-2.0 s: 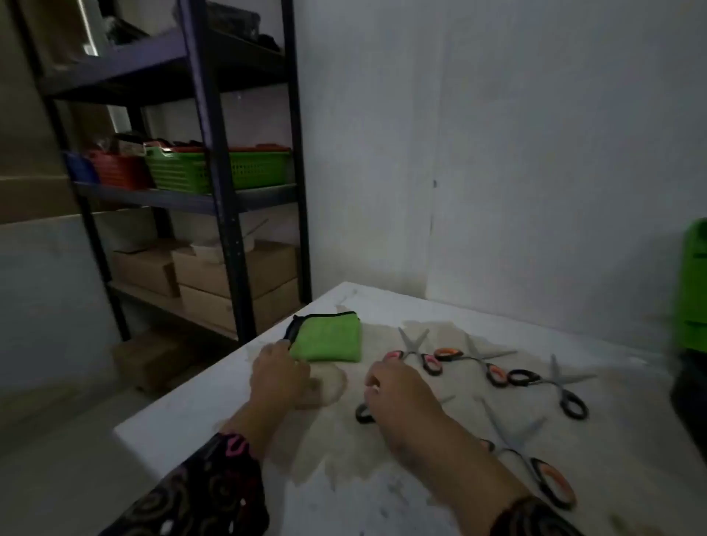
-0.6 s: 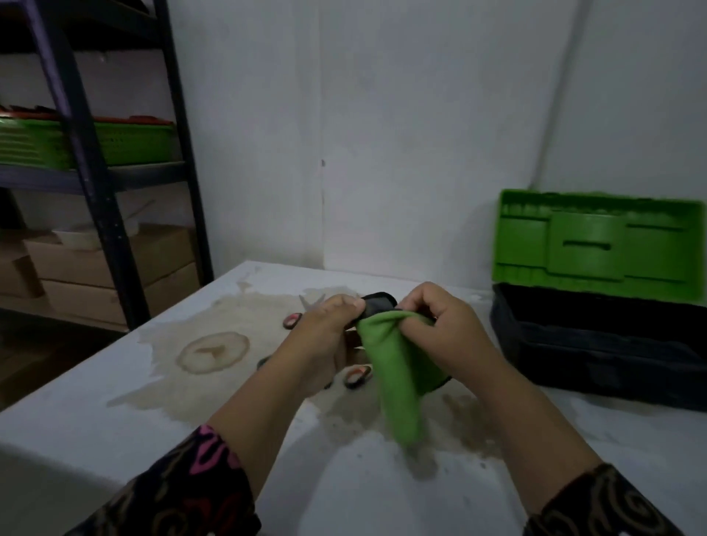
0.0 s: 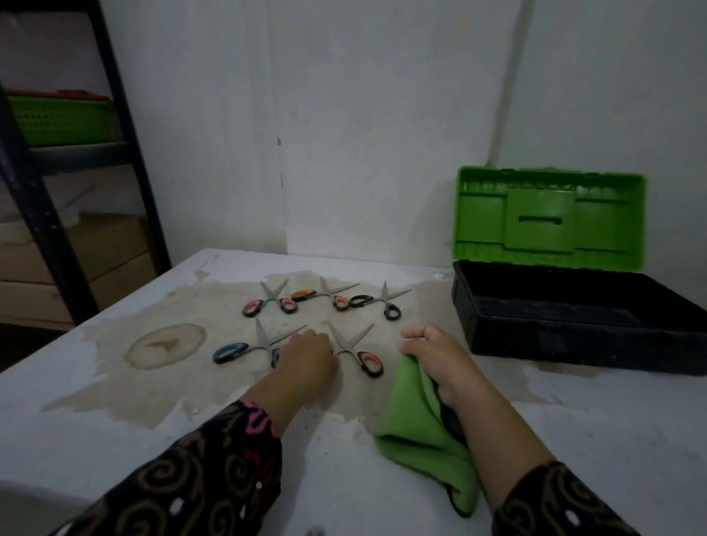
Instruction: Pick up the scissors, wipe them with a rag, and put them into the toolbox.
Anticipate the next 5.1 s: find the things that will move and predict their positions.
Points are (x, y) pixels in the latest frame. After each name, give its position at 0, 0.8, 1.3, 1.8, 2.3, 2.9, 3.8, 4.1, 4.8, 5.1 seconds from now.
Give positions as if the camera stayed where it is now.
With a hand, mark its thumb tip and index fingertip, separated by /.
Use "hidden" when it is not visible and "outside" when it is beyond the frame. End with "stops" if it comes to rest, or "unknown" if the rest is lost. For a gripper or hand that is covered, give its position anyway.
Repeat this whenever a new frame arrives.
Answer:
green and grey cloth rag: (425, 431) (414, 394) (423, 352) (408, 369) (409, 369) (411, 373) (409, 370) (410, 355) (404, 363) (414, 359)
large orange and black scissors: (346, 348) (364, 317) (354, 313) (369, 326) (372, 328) (379, 331) (375, 328) (378, 331) (376, 301) (345, 303)
left hand: (329, 351)/(320, 350) (360, 317)/(359, 325) (348, 313)/(342, 328) (368, 328)/(363, 339) (371, 330)/(366, 341) (373, 331)/(368, 343) (367, 330)/(362, 340) (369, 332)/(364, 342) (372, 314)/(382, 318) (348, 303)/(360, 311)
right hand: (397, 347)/(397, 337) (382, 350)/(384, 325) (434, 294)/(426, 277) (383, 322)/(381, 316) (387, 325)/(383, 319) (391, 323)/(388, 313) (388, 319)/(387, 314) (412, 301)/(410, 301) (388, 326)/(389, 318) (411, 322)/(406, 312)

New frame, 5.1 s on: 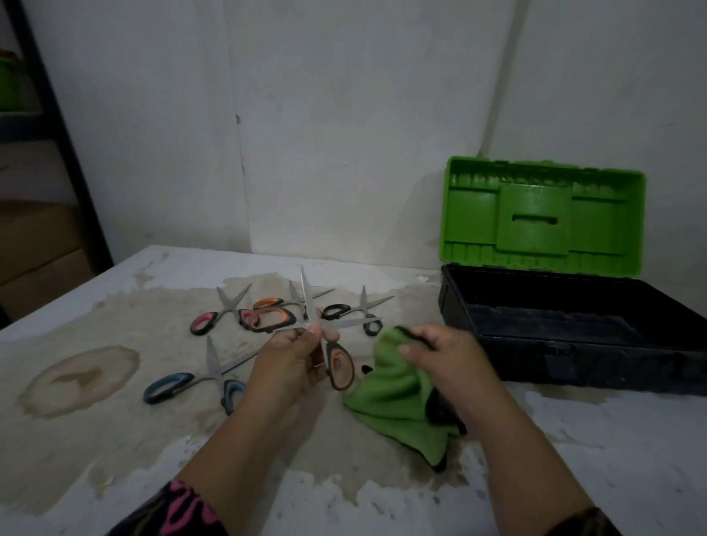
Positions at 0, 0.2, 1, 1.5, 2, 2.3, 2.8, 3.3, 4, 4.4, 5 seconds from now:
green and grey cloth rag: (403, 395) (436, 375) (397, 423) (412, 409) (417, 394) (407, 413) (407, 395) (404, 405) (391, 411) (391, 413) (418, 380)
large orange and black scissors: (316, 325) (340, 341) (351, 355) (362, 358) (356, 354) (360, 359) (348, 319) (350, 340) (352, 359) (355, 360) (362, 365)
left hand: (321, 323)/(336, 334) (341, 338)/(348, 358) (350, 348)/(360, 367) (353, 345)/(362, 369) (347, 342)/(355, 363) (350, 345)/(356, 365) (339, 330)/(345, 329) (352, 343)/(341, 355) (354, 364)/(347, 377) (356, 366)/(349, 382) (362, 366)/(349, 386)
right hand: (398, 347)/(392, 334) (463, 307)/(468, 291) (365, 357)/(360, 349) (398, 327)/(397, 315) (430, 310)/(428, 299) (378, 333)/(377, 321) (398, 329)/(389, 329) (381, 349)/(373, 351) (370, 344)/(367, 341) (365, 354)/(361, 353) (440, 310)/(436, 307)

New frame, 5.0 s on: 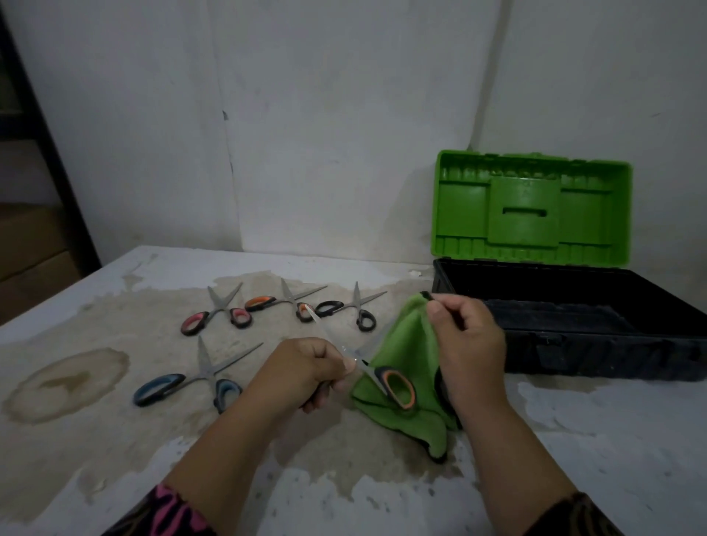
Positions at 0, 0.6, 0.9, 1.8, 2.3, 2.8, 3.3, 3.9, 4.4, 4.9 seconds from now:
green and grey cloth rag: (411, 374) (404, 380) (397, 408) (406, 383) (397, 405) (396, 403) (410, 380) (395, 392) (392, 401) (382, 409)
large orange and black scissors: (355, 360) (354, 361) (334, 341) (317, 339) (354, 358) (355, 360) (366, 364) (366, 356) (346, 346) (328, 344)
left hand: (355, 362)/(341, 382) (352, 363)/(337, 381) (335, 347)/(328, 361) (311, 329)/(313, 339) (349, 345)/(351, 363) (349, 347)/(352, 367) (359, 353)/(359, 372) (360, 349)/(359, 371) (342, 338)/(347, 356) (322, 332)/(331, 341)
right hand: (432, 304)/(428, 301) (422, 315)/(418, 316) (362, 366)/(363, 360) (413, 335)/(408, 322) (368, 337)/(360, 327) (366, 340)/(362, 334) (421, 306)/(420, 299) (377, 329)/(393, 331) (357, 344)/(363, 344) (337, 359)/(351, 363)

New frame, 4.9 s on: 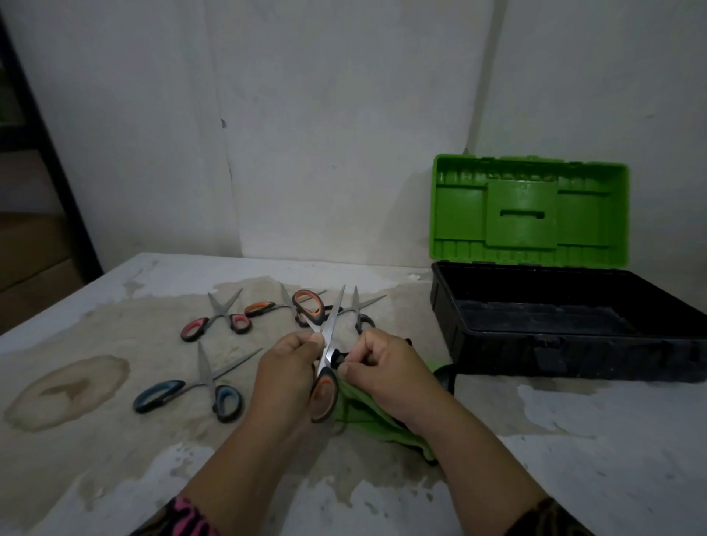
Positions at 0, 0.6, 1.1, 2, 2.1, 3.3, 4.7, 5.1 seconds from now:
green and grey cloth rag: (381, 413) (373, 413) (377, 406) (386, 395) (385, 393) (420, 402) (378, 397) (355, 425)
large orange and black scissors: (327, 349) (320, 327) (368, 304) (515, 316) (524, 317) hidden hidden hidden
blue and black scissors: (207, 380) (207, 380) (207, 380) (207, 380) (207, 380) (207, 380) (313, 369) (318, 377)
left hand: (321, 337)/(329, 346) (314, 321)/(322, 328) (334, 338)/(341, 323) (486, 418)/(470, 377) (497, 406)/(471, 373) (368, 359)/(385, 347) (313, 370)/(307, 377) (322, 371)/(320, 390)
right hand: (336, 363)/(349, 367) (338, 350)/(344, 384) (376, 339)/(374, 345) (516, 325)/(520, 318) (528, 320)/(531, 317) (424, 336)/(420, 345) (398, 337)/(394, 336) (333, 362)/(331, 364)

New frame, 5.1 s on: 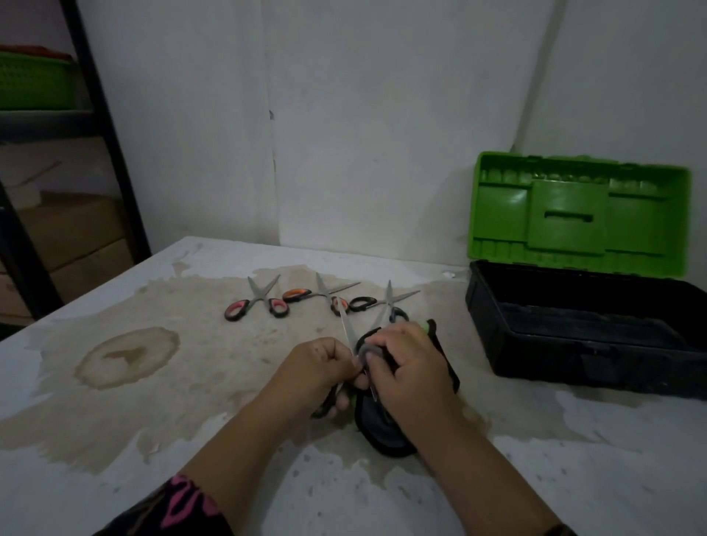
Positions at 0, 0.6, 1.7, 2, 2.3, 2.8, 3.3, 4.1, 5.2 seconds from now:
green and grey cloth rag: (392, 411) (389, 416) (398, 406) (391, 398) (394, 399) (395, 400) (401, 392) (410, 381) (402, 394)
blue and black scissors: (356, 362) (361, 361) (362, 355) (360, 361) (365, 363) (368, 368) (356, 357) (326, 330) (370, 363)
left hand: (360, 357)/(358, 375) (364, 358)/(360, 372) (355, 349)/(350, 375) (359, 352)/(353, 381) (366, 359)/(357, 384) (367, 366)/(356, 389) (354, 355)/(347, 380) (324, 328)/(326, 336) (365, 353)/(365, 371)
right hand: (372, 349)/(370, 351) (372, 347)/(367, 333) (394, 355)/(390, 349) (391, 337)/(389, 337) (370, 345)/(370, 342) (391, 333)/(388, 332) (386, 382)/(382, 374) (425, 356)/(417, 340) (392, 330)/(391, 322)

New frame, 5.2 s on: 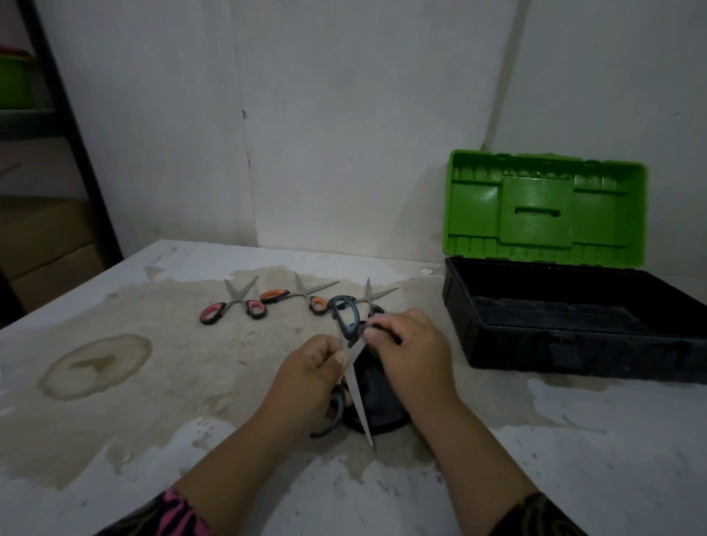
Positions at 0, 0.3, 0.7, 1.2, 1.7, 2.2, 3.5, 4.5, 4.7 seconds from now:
green and grey cloth rag: (378, 389) (376, 386) (379, 396) (382, 374) (373, 384) (373, 382) (373, 392) stops
blue and black scissors: (347, 360) (345, 357) (343, 361) (312, 334) (325, 329) (337, 322) (340, 360) (338, 359) (342, 366)
left hand: (341, 351)/(342, 368) (338, 347)/(339, 363) (338, 349)/(338, 366) (311, 337)/(315, 334) (325, 344)/(312, 318) (298, 331)/(303, 329) (346, 364)/(336, 389) (339, 362)/(327, 386) (342, 367)/(331, 388)
right hand: (368, 327)/(367, 319) (363, 334)/(364, 333) (347, 349)/(349, 345) (395, 326)/(387, 327) (371, 335)/(362, 347) (379, 331)/(372, 341) (343, 356)/(339, 350) (365, 331)/(360, 329) (357, 338)/(353, 338)

